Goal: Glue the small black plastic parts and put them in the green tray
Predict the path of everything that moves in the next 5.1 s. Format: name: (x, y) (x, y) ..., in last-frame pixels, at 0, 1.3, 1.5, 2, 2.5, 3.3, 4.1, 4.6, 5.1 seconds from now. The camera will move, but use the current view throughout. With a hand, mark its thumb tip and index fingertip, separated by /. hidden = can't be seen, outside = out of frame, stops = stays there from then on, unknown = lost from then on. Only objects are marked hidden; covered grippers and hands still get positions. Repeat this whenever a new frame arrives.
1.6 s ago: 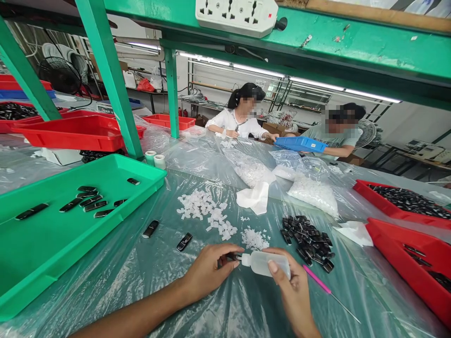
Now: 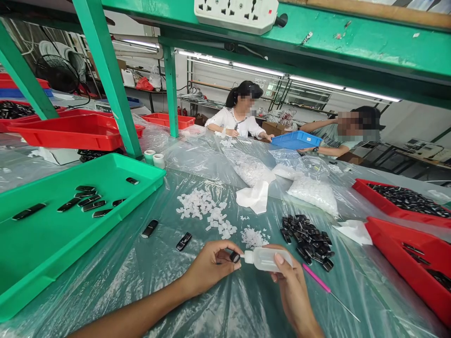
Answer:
translucent glue bottle: (270, 259) (265, 265) (265, 266) (273, 258) (268, 265) (280, 243) (289, 251) stops
small black plastic part: (233, 255) (233, 256) (233, 257) (234, 257) (234, 258) (234, 258) (223, 231) (215, 222) (217, 228)
left hand: (244, 261)/(244, 258) (240, 261)/(243, 257) (241, 263)/(244, 259) (243, 264)/(245, 258) (244, 265)/(246, 257) (244, 265)/(246, 261) (232, 235)/(232, 231) (222, 222)/(225, 220) (219, 219)/(226, 221)
right hand: (275, 254)/(266, 250) (264, 265)/(262, 257) (264, 267)/(262, 259) (280, 252)/(270, 251) (269, 263)/(265, 256) (289, 246)/(278, 235) (280, 253)/(285, 241) (250, 254)/(245, 250) (228, 239)/(218, 240)

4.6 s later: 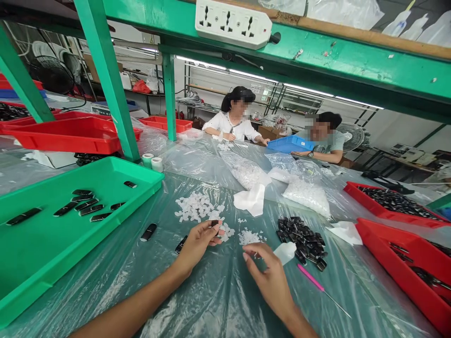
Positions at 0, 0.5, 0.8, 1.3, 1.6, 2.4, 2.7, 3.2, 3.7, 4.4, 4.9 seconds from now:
small black plastic part: (214, 224) (216, 230) (217, 232) (235, 256) (233, 257) (231, 249) (227, 246) (228, 250) (233, 256) (235, 260) (235, 262)
tiny white plastic insert: hidden hidden hidden (242, 246) (238, 253) (240, 246) (240, 248) (240, 251) (240, 255) (242, 262) (240, 261)
left hand: (221, 224)/(224, 223) (218, 222)/(225, 224) (215, 220)/(227, 227) (239, 256)/(247, 260) (239, 260)/(243, 272) (236, 250)/(236, 265) (234, 245)/(236, 257) (236, 250)/(241, 256) (240, 256)/(238, 272) (242, 261)/(246, 275) (241, 259)/(243, 276)
right hand: (248, 255)/(243, 252) (227, 241)/(217, 242) (230, 238)/(224, 235) (248, 253)/(242, 244) (243, 258)/(238, 250) (248, 249)/(241, 241) (250, 248)/(243, 248) (247, 245)/(242, 248) (248, 250)/(241, 253) (247, 257)/(243, 263) (244, 256)/(240, 254)

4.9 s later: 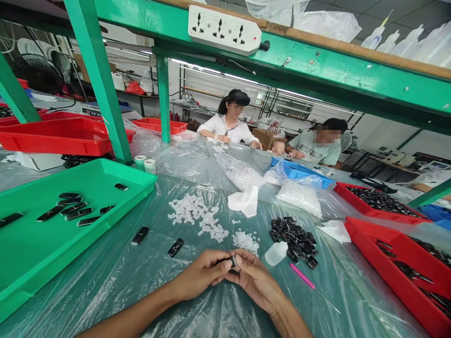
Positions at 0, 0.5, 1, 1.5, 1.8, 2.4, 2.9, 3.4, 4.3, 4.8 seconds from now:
small black plastic part: (228, 263) (229, 259) (229, 262) (215, 246) (160, 225) hidden hidden hidden hidden hidden
small black plastic part: (176, 247) (176, 247) (176, 247) (176, 247) (176, 247) (176, 247) (176, 247) (176, 247) (185, 239) (211, 233)
left hand: (234, 260)/(236, 277) (235, 260)/(233, 276) (235, 261)/(230, 281) (225, 246)/(230, 245) (170, 222)/(176, 223) (90, 185)/(91, 188) (169, 262)/(175, 251) (138, 239)/(153, 230) (192, 243)/(192, 241) (209, 229)/(217, 229)
right hand: (237, 256)/(233, 255) (236, 253)/(233, 254) (236, 255)/(232, 260) (251, 248)/(240, 244) (242, 253)/(235, 253) (240, 251)/(234, 252) (237, 247)/(234, 251) (223, 275)/(222, 273) (226, 272)/(222, 276) (225, 269)/(221, 274)

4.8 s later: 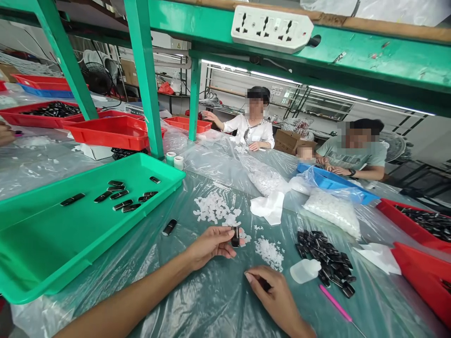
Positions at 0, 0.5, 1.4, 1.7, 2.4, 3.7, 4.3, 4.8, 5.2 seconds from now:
translucent glue bottle: (305, 270) (305, 270) (305, 270) (305, 270) (305, 270) (305, 270) (305, 270) (305, 269) (311, 263)
small black plastic part: (235, 236) (234, 240) (242, 260) (250, 274) (252, 266) (248, 262) (239, 253) (242, 266) (243, 263)
left hand: (236, 232)/(243, 233) (236, 236)/(238, 239) (248, 256)/(242, 259) (254, 272)/(246, 267) (256, 273)/(247, 270) (253, 268)/(254, 259) (247, 257)/(242, 259) (248, 270)/(253, 267) (248, 268)/(254, 264)
right hand: (249, 275)/(245, 279) (249, 274)/(244, 279) (251, 269)/(250, 262) (259, 262)/(256, 261) (258, 263)/(252, 256) (253, 268)/(245, 257) (279, 260)/(274, 246) (314, 284)/(307, 255) (307, 269)/(304, 255)

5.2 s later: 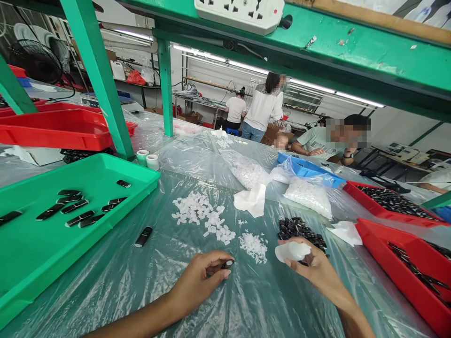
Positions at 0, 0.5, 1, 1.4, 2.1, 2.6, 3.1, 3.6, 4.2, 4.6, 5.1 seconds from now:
translucent glue bottle: (292, 252) (276, 261) (258, 266) (258, 270) stops
left hand: (231, 270)/(237, 264) (232, 271)/(235, 264) (231, 271)/(234, 265) (232, 275)/(234, 267) (231, 274)/(233, 269) (230, 277)/(230, 271) (232, 279)/(236, 271) (233, 278)/(242, 264) stops
right hand: (288, 260)/(285, 246) (284, 253)/(266, 255) (265, 255)/(255, 257) (259, 264)/(254, 262) (259, 267)/(256, 262) (256, 274)/(254, 267) stops

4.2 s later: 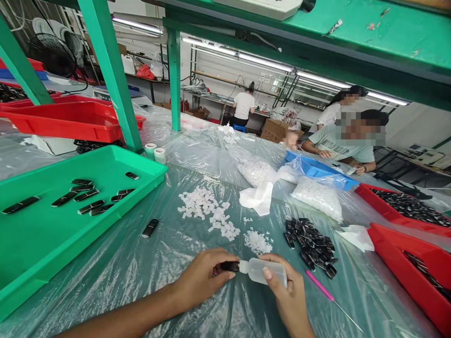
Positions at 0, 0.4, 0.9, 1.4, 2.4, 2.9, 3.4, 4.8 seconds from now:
translucent glue bottle: (266, 272) (266, 272) (266, 273) (266, 273) (264, 267) (264, 269) (264, 271) (272, 262)
left hand: (236, 273)/(245, 262) (237, 273)/(246, 263) (236, 272)/(245, 264) (235, 275)/(237, 271) (235, 269)/(245, 258) (236, 270)/(243, 263) (236, 271)/(243, 263) unknown
right hand: (264, 268)/(260, 263) (264, 268)/(261, 263) (264, 270)/(261, 264) (270, 265)/(260, 262) (268, 257)/(259, 257) (265, 262)/(260, 258) (264, 265)/(260, 261) (281, 253)/(268, 253)

